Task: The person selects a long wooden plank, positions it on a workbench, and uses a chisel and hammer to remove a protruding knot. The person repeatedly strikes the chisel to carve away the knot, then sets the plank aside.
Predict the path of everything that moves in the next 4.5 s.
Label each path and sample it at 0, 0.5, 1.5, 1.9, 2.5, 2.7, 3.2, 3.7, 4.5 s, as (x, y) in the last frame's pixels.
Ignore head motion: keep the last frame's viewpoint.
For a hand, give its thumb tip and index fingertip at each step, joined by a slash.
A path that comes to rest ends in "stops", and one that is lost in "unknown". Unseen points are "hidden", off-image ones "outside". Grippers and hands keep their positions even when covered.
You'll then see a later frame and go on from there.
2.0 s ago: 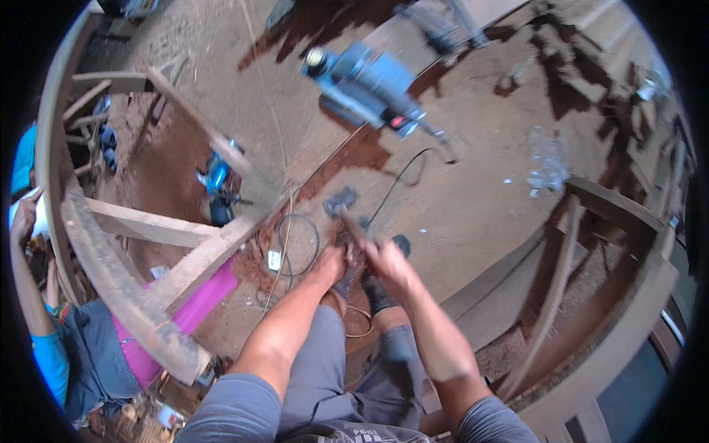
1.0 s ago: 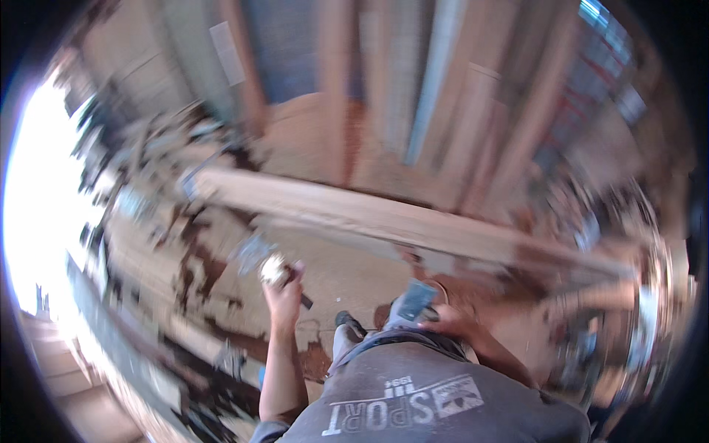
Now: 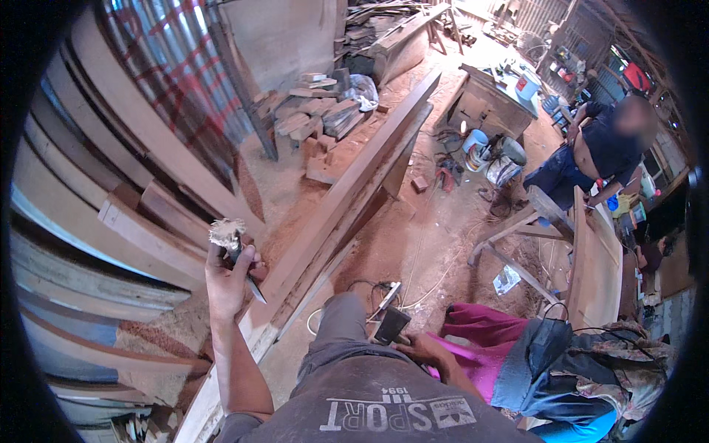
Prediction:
hatchet with dark steel head and wooden handle: (391, 328) (419, 271) (439, 182) (452, 120) (432, 80) (433, 78) (433, 64) (435, 66) (410, 56)
chisel with frayed wooden handle: (229, 238) (261, 146) (353, 91) (365, 80) (368, 94) (370, 95) (368, 91) (369, 90) (374, 99)
left hand: (249, 246)/(244, 241) (284, 140)/(280, 139) (370, 88)/(368, 90) (379, 80)/(373, 76) (386, 87)/(382, 95) (388, 89)/(383, 96) (385, 86)/(380, 90) (383, 82)/(379, 91) (388, 96)/(383, 95)
right hand: (396, 350)/(404, 342) (418, 284)/(429, 291) (443, 188)/(456, 198) (452, 130)/(455, 136) (428, 92)/(429, 97) (430, 89)/(431, 95) (429, 77)/(429, 82) (431, 79)/(431, 85) (414, 68)/(418, 70)

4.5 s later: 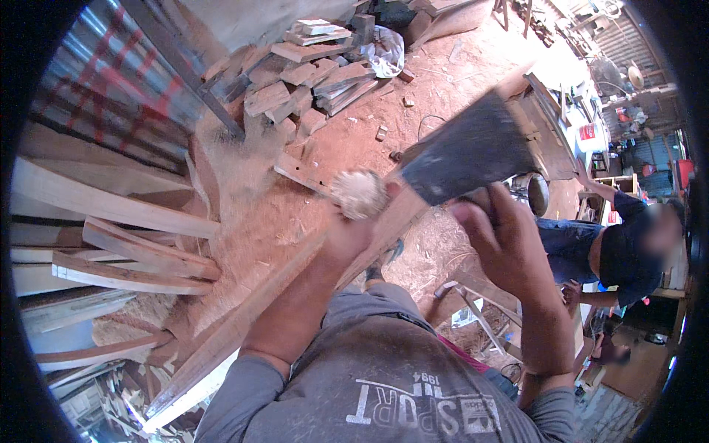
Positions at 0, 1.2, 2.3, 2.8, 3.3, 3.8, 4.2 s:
hatchet with dark steel head and wooden handle: (470, 155) (620, 193) (468, 173) (512, 201) (522, 172) (487, 175) (502, 190)
chisel with frayed wooden handle: (358, 195) (381, 218) (352, 186) (357, 192) (401, 221) (349, 179) (377, 203)
left hand: (386, 195)/(378, 189) (413, 229)/(408, 208) (378, 193)/(377, 191) (391, 199)/(379, 199) (420, 236)/(410, 224) (383, 183)/(375, 177) (410, 214)/(401, 201)
right hand: (457, 209)/(466, 202) (525, 273)/(511, 217) (450, 232)/(459, 228) (504, 236)/(490, 243) (504, 221)/(491, 232) (469, 222)/(467, 227) (481, 239)/(480, 242)

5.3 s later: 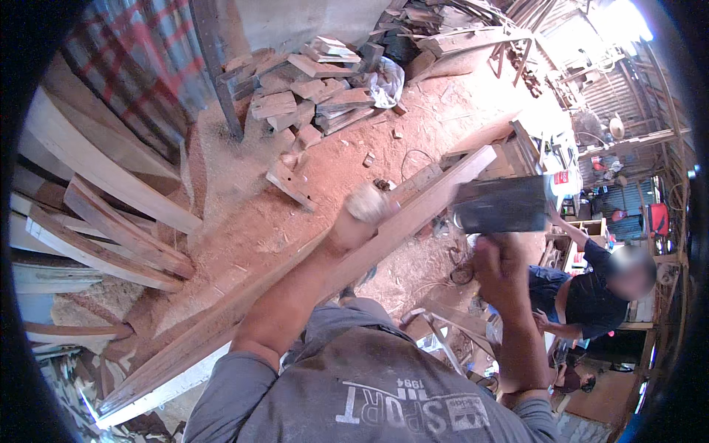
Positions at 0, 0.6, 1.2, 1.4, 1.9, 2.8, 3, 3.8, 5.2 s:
hatchet with dark steel head and wooden handle: (501, 207) (526, 218) (442, 196) (508, 181) (469, 213) (495, 232) (503, 223) (485, 218) (503, 265)
chisel with frayed wooden handle: (367, 205) (375, 204) (385, 227) (386, 226) (369, 172) (483, 225) (492, 212) hidden (497, 253)
long notched wooden plank: (338, 274) (338, 274) (338, 274) (338, 274) (338, 274) (311, 241) (314, 244) (351, 287) (323, 274)
left hand: (394, 208)/(387, 204) (409, 212)/(395, 210) (416, 226)/(411, 222) (412, 232)/(408, 228) (395, 184)/(391, 181) (161, 335)/(157, 342) (170, 340)/(173, 342) (233, 364)/(231, 346) (235, 376)/(215, 328)
right hand: (475, 240)/(478, 234) (514, 245)/(497, 247) (445, 231)/(453, 226) (449, 228)/(458, 216) (450, 249)/(452, 256) (474, 249)/(477, 249) (483, 233)/(484, 236) (483, 206)/(471, 206) (482, 265)/(481, 272)

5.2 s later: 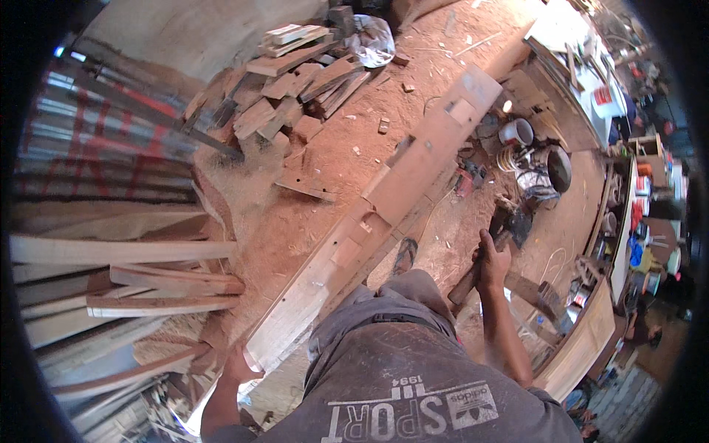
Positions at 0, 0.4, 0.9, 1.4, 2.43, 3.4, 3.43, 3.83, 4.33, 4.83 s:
hatchet with dark steel head and wooden handle: (513, 227) (523, 217) (504, 212) (492, 244) (521, 259) (594, 262) (592, 266) (575, 242) (576, 211) (501, 204)
chisel with frayed wooden handle: (502, 213) (506, 196) (468, 203) (388, 251) (438, 182) (457, 198) (454, 194) (455, 167) (454, 177) (408, 188)
long notched wooden plank: (330, 266) (340, 239) (329, 257) (402, 278) stops
left hand: (262, 374)/(239, 338) (282, 350)/(251, 327) (278, 366)/(255, 353) (404, 257)/(397, 230) (472, 195)/(445, 196) (491, 220)/(467, 203) (490, 219)/(467, 203) (485, 199)/(482, 177) (476, 207)/(483, 184) (435, 193)/(444, 179)
right hand: (482, 233)/(486, 240) (486, 221)/(490, 225) (466, 237)/(470, 231) (457, 267)/(463, 251) (489, 285)/(489, 278) (539, 285)/(553, 258) (540, 286)/(558, 259) (532, 268)/(553, 243) (526, 256)/(527, 242) (498, 246)/(501, 229)

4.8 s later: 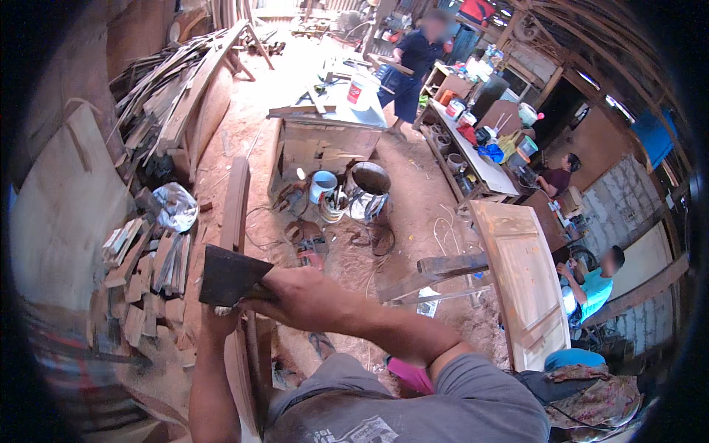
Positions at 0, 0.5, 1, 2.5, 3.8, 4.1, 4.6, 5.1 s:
hatchet with dark steel head and wooden handle: (235, 278) (298, 240) (321, 239) (248, 267) (308, 244) (320, 250) (290, 257) (275, 242)
chisel with frayed wooden handle: (223, 309) (211, 276) (224, 271) (234, 299) (214, 274) (204, 285) (205, 300) (211, 299)
left hand: (243, 298)/(241, 283) (242, 281)/(232, 273) (249, 268)/(243, 269) (264, 292)/(254, 283) (247, 273)/(234, 273) (233, 283)/(223, 282) (231, 285)/(225, 293) (238, 279)/(232, 291)
right hand: (254, 306)/(262, 290) (295, 276)/(297, 267) (319, 267)/(320, 272) (254, 305)/(253, 285) (304, 250)/(307, 268) (319, 262)/(324, 280) (296, 288)/(300, 298) (284, 277)/(285, 285)

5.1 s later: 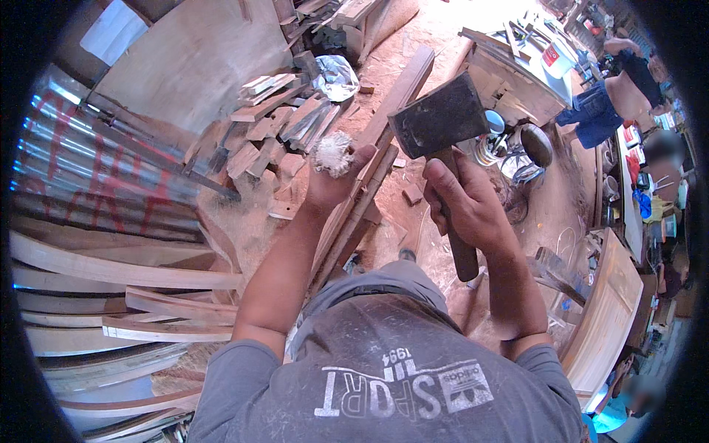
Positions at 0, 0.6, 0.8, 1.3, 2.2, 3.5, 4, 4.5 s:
hatchet with dark steel head and wooden handle: (440, 122) (440, 81) (335, 134) (381, 71) (393, 66) (420, 170) (451, 116) (423, 106)
chisel with frayed wooden handle: (333, 154) (342, 165) (340, 177) (344, 167) (336, 163) (395, 197) (441, 101) (417, 93)
long notched wooden plank: (335, 227) (335, 227) (335, 227) (335, 227) (335, 227) (335, 227) (304, 249) (288, 256)
left hand: (374, 148)/(359, 157) (371, 158)/(371, 157) (363, 158)/(365, 146) (375, 159)/(374, 150) (369, 135)/(355, 136) (425, 218)/(404, 209) (298, 310)/(256, 296) (289, 305)/(252, 287)
right hand: (432, 161)/(425, 173) (386, 151)/(392, 126) (363, 157)/(385, 150) (388, 135)/(416, 133) (402, 111)/(395, 102) (415, 218)/(413, 197) (427, 112)/(432, 123) (402, 92)/(403, 103)

